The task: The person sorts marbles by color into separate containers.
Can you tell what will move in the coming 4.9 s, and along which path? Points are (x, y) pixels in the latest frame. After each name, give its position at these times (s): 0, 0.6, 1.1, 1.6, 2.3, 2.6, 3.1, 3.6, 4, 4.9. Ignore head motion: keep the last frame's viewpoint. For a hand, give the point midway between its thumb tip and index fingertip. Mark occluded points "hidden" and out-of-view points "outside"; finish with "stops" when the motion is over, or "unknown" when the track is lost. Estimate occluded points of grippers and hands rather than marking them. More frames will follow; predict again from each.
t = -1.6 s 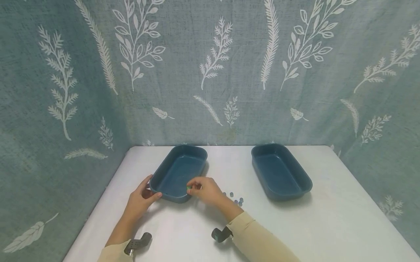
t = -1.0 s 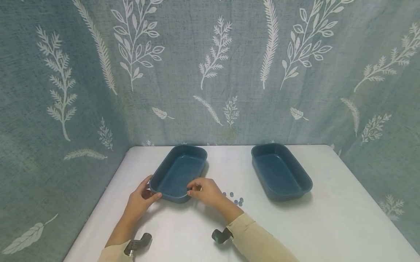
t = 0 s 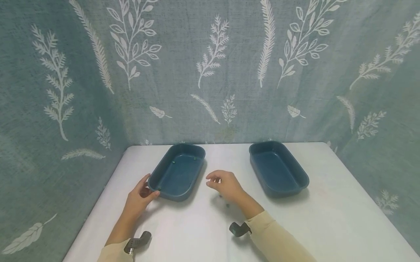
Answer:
blue marble: hidden (222, 196) (222, 196) (222, 196) (222, 196) (221, 195) (220, 194) (219, 194) (220, 193) (229, 186)
left hand: (150, 181) (149, 176) (181, 182) (209, 196) (218, 196) (218, 194) (219, 192) (218, 193) (218, 193) (225, 184)
right hand: (202, 180) (234, 177) (268, 172) (295, 170) (298, 173) stops

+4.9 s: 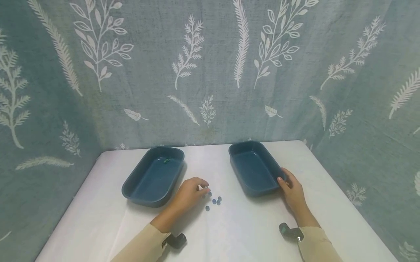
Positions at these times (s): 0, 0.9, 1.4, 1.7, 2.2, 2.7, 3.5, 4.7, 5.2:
blue marble: (208, 188) (225, 175) (228, 165) (230, 160) (233, 155) hidden hidden hidden (243, 155)
left hand: (204, 187) (221, 174) (225, 166) (227, 162) (229, 157) (230, 156) (224, 161) (211, 179) (206, 192)

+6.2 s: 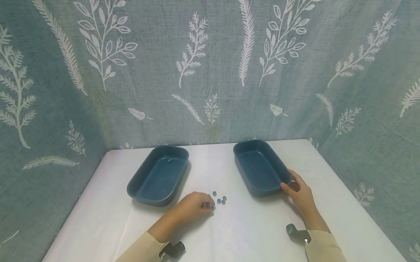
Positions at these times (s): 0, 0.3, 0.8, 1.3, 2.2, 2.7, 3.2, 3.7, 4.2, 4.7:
blue marble: (213, 207) (213, 207) (216, 205) (224, 199) (233, 181) (236, 169) (241, 158) (238, 153) (237, 153) hidden
left hand: (209, 208) (210, 208) (212, 205) (218, 200) (228, 181) (231, 169) (236, 158) (233, 151) (232, 152) (231, 158)

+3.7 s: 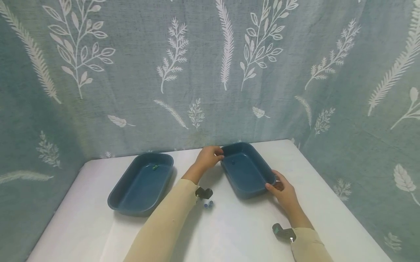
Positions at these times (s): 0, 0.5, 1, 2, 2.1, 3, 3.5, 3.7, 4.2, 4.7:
blue marble: (195, 202) (195, 202) (195, 202) (195, 202) (195, 202) (195, 201) (195, 200) (196, 200) (197, 200) (203, 195)
left hand: (218, 155) (218, 155) (216, 161) (207, 179) (206, 181) (193, 197) (191, 200) (191, 201) (193, 202) (200, 196)

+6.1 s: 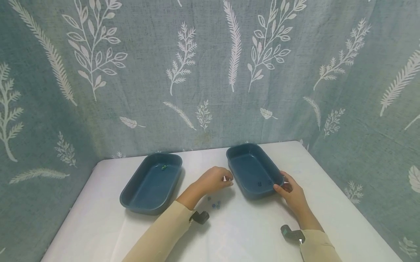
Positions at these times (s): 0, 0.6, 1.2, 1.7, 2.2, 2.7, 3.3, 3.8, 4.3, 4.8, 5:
blue marble: (232, 181) (238, 176) (239, 171) (240, 171) hidden hidden hidden hidden hidden hidden hidden
left hand: (227, 181) (233, 177) (234, 171) (234, 171) (232, 172) (223, 177) (216, 184) (211, 190) (206, 194) stops

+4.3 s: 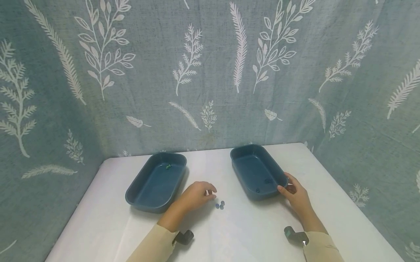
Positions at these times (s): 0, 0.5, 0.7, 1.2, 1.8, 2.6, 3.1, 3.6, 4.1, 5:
blue marble: (213, 197) (213, 197) (214, 196) (214, 195) (223, 189) (235, 182) (244, 183) (250, 185) (250, 187) hidden
left hand: (210, 193) (210, 196) (210, 196) (210, 197) (219, 189) (231, 182) (239, 183) (245, 185) (245, 188) (232, 186)

